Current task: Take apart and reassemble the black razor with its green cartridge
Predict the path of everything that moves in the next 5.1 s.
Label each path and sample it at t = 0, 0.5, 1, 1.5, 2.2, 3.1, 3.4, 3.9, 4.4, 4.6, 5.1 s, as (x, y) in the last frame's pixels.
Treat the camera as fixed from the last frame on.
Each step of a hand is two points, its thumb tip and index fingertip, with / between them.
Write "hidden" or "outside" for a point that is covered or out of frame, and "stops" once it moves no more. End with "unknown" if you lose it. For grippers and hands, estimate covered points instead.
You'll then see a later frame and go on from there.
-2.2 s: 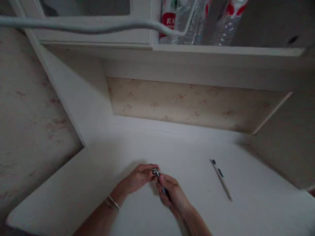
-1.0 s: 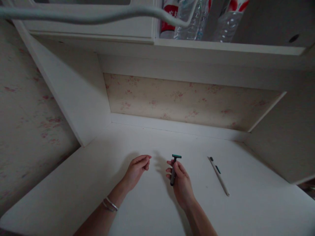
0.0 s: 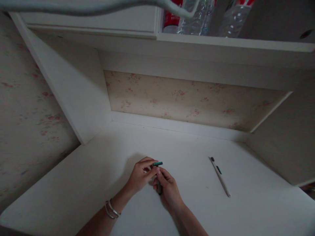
black razor handle: (159, 181) (159, 182) (158, 182) (160, 180) (159, 181) (190, 169) (211, 170) (212, 169) (215, 173) stops
green razor cartridge: (158, 164) (157, 163) (157, 163) (160, 162) (159, 162) (188, 154) (207, 157) stops
left hand: (158, 168)/(161, 163) (157, 167)/(160, 163) (158, 166)/(160, 163) (156, 165)/(158, 161) (156, 164)/(158, 162) (156, 164)/(158, 160) (158, 168)/(160, 164) (159, 169)/(161, 165) (159, 168)/(157, 177) (159, 169)/(156, 182) (161, 171)/(157, 186)
right hand: (158, 171)/(154, 168) (158, 171)/(154, 168) (158, 171)/(154, 168) (160, 170)/(156, 167) (159, 170)/(155, 167) (192, 162)/(189, 161) (208, 165)/(206, 164) (211, 165)/(211, 167) (180, 167)/(180, 176) (156, 172)/(155, 189) (152, 176)/(152, 193)

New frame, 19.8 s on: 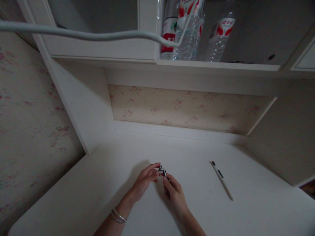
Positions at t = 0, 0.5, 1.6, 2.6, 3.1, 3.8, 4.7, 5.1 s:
black razor handle: (168, 180) (164, 190) (168, 189) (169, 191) (170, 191) (176, 187) (180, 183) (181, 183)
green razor cartridge: (160, 168) (161, 173) (161, 174) (131, 152) (125, 150) stops
left hand: (158, 171)/(161, 164) (158, 174)/(162, 169) (159, 177)/(162, 170) (134, 153)/(131, 148) (129, 151)/(124, 146) (166, 184)/(167, 180) (177, 194)/(177, 185) (176, 192)/(176, 185)
right hand: (164, 177)/(161, 176) (165, 180)/(160, 185) (166, 179)/(165, 189) (166, 177)/(162, 188) (167, 177)/(162, 187) (176, 173)/(172, 183) (186, 175)/(179, 181) (187, 176)/(180, 182)

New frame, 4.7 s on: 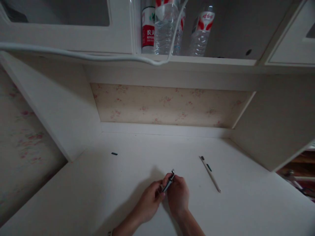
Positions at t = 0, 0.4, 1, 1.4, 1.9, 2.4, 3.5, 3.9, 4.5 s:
black razor handle: (168, 184) (169, 183) (162, 180) (164, 181) (166, 182) (164, 185) (154, 186) stops
green razor cartridge: (114, 153) (114, 153) (114, 153) (114, 153) (114, 153) (114, 153) (148, 167) (148, 168) (149, 169)
left hand: (167, 194)/(168, 185) (166, 192)/(167, 184) (162, 187)/(164, 180) (164, 189)/(167, 191) (153, 179)/(154, 179) (118, 155)/(113, 150) (143, 168)/(148, 163) (145, 171)/(150, 165) (147, 174)/(150, 166)
right hand: (175, 174)/(168, 181) (176, 175)/(169, 181) (170, 172)/(162, 169) (168, 172)/(163, 168) (170, 170)/(165, 168) (164, 173)/(157, 174) (156, 173)/(150, 182) (154, 175)/(151, 186) (154, 177)/(153, 189)

